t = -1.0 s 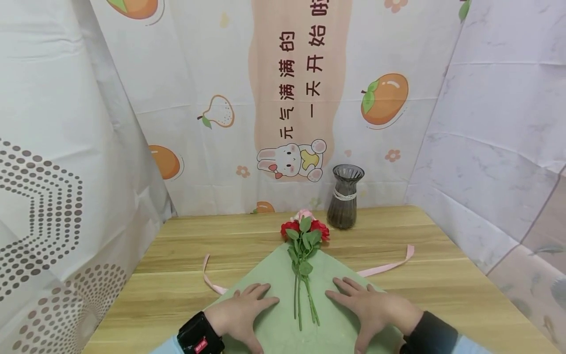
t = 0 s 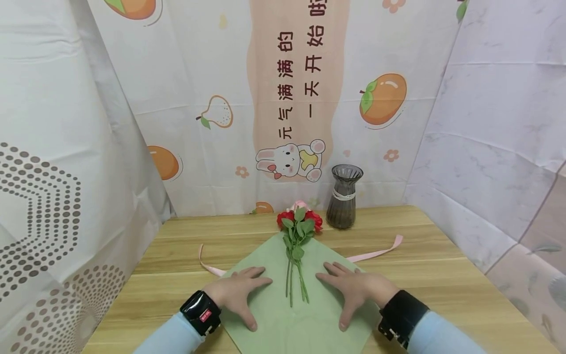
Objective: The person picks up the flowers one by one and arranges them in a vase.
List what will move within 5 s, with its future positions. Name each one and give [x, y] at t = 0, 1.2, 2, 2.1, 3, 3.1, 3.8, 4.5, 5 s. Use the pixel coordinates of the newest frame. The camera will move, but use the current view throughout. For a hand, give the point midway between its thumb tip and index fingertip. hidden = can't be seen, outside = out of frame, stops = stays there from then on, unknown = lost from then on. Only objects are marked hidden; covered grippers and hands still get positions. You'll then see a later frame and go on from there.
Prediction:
green wrapping paper: [297, 304] [283, 301] [257, 303] [256, 304] [257, 297] stops
pink rose: [300, 206] [293, 205] [280, 209] stops
red rose: [285, 219] [277, 219] [262, 222] stops
red rose: [315, 221] [307, 221] [293, 224] stops
pink ribbon: [363, 257] [354, 256] [336, 261] [335, 261] [330, 259] stops
left hand: [269, 306] [258, 307] [235, 310] [234, 311] [237, 304] [239, 300] [250, 261] [267, 239] [278, 234]

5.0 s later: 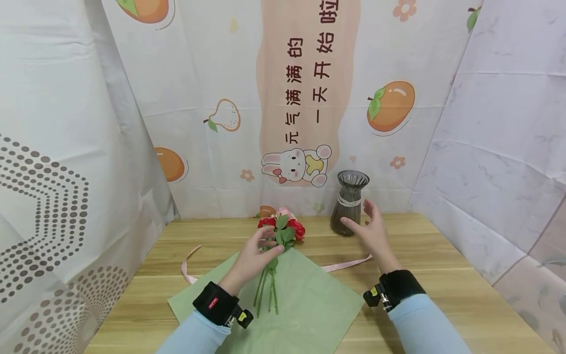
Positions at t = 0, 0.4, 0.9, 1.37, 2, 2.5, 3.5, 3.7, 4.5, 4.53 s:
dark ribbed glass vase: [348, 204] [348, 204] [348, 204] [348, 203] [347, 203] [349, 204] [340, 202] [339, 208] [345, 232] [345, 233]
left hand: [284, 239] [293, 235] [304, 235] [310, 234] [309, 237] [312, 235] [307, 236] [304, 240] [297, 262] [297, 262]
right hand: [362, 209] [362, 204] [362, 198] [355, 198] [355, 202] [356, 202] [345, 202] [344, 207] [349, 232] [349, 233]

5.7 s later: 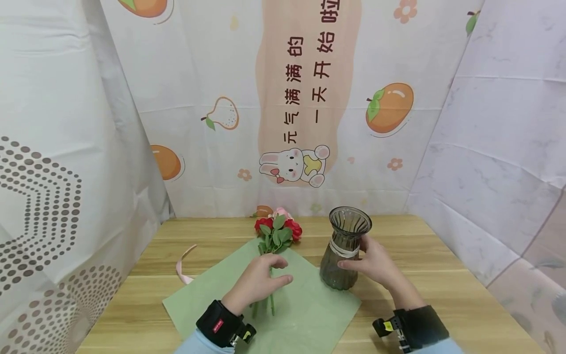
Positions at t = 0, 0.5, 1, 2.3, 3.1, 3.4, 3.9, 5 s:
left hand: [296, 274] [294, 271] [283, 255] [276, 233] [277, 236] [275, 242] [273, 246] [273, 248]

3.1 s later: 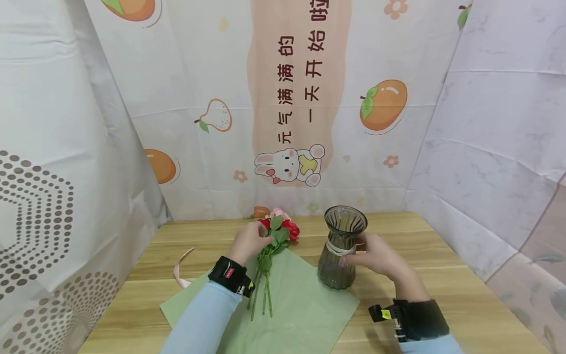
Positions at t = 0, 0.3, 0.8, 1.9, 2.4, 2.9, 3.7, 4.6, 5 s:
pink rose: [278, 212] [278, 212] [278, 212] [279, 212] [279, 208] [276, 199] [257, 180] [219, 175] [223, 173]
left hand: [273, 237] [272, 243] [269, 247] [270, 249] [268, 244] [271, 238] [263, 220] [238, 210] [239, 208]

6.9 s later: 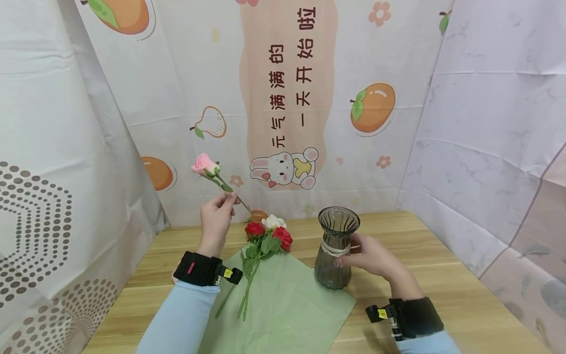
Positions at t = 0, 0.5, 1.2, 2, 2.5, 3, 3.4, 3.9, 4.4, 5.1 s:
pink rose: [206, 165] [218, 146] [220, 135] [232, 137] [250, 141] [270, 151] [287, 157] [317, 167] [338, 179] [361, 188]
left hand: [239, 195] [252, 178] [260, 164] [274, 163] [287, 172] [303, 183] [315, 192] [331, 206] [341, 219] [341, 218]

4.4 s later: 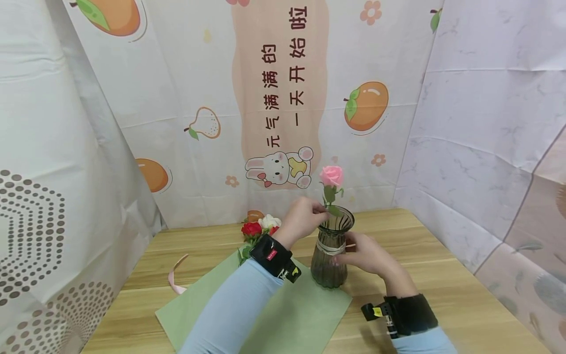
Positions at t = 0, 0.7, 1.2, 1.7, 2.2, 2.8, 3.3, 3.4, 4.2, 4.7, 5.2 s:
pink rose: [332, 178] [355, 187] stops
left hand: [335, 217] [335, 216] [321, 206] [300, 201] [285, 207] [269, 218] [262, 229] [261, 232] [259, 252] [256, 260] [251, 262]

